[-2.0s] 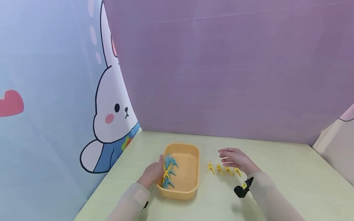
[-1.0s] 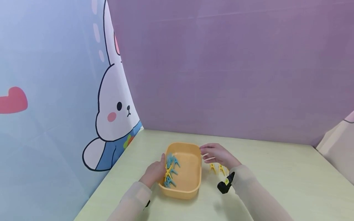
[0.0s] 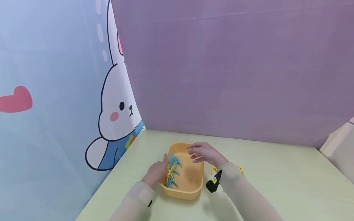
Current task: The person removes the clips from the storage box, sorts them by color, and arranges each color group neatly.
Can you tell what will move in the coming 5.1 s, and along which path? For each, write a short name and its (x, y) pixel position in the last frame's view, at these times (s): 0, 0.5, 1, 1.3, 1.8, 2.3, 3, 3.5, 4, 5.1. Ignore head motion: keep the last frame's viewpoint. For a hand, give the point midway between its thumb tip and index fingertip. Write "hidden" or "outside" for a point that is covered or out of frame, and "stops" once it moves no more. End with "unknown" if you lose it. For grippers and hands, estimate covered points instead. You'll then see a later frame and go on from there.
yellow clothespin: (171, 170) (171, 170) (171, 170) (171, 170) (171, 170) (171, 170) (171, 171) (170, 174) (172, 172) (181, 157)
right hand: (187, 150) (182, 151) (178, 151) (177, 153) (172, 160) (174, 166) (171, 168) (170, 171) (173, 168) (184, 153)

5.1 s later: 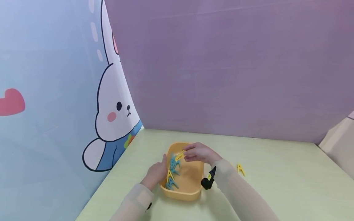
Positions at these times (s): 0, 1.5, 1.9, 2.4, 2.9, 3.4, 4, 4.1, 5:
yellow clothespin: (180, 156) (205, 145) (217, 147) (226, 148) (237, 151) (244, 157) (248, 164) (248, 166) (248, 170)
right hand: (183, 152) (207, 150) (219, 151) (227, 153) (237, 156) (244, 161) (249, 169) (250, 171) (248, 179)

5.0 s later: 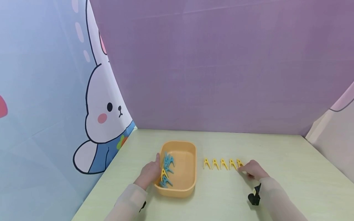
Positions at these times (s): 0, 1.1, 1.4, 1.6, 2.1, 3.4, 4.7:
right hand: (240, 172) (222, 149) (217, 148) (215, 147) (206, 147) (184, 154) (166, 169)

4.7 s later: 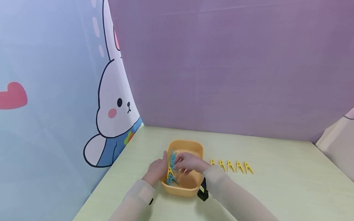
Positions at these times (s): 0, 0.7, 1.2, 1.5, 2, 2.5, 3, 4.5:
yellow clothespin: (170, 172) (170, 172) (170, 169) (170, 170) (174, 162) (183, 155) (195, 152) (215, 149)
right hand: (174, 167) (172, 176) (169, 176) (169, 176) (177, 169) (185, 161) (196, 159) (217, 155)

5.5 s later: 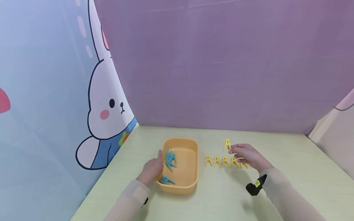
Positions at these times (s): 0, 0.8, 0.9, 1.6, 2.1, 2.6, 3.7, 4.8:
yellow clothespin: (227, 144) (238, 146) (239, 146) (246, 150) (249, 152) (250, 155) (253, 163) (253, 163)
right hand: (229, 149) (240, 151) (241, 151) (248, 155) (250, 157) (252, 160) (256, 169) (258, 164)

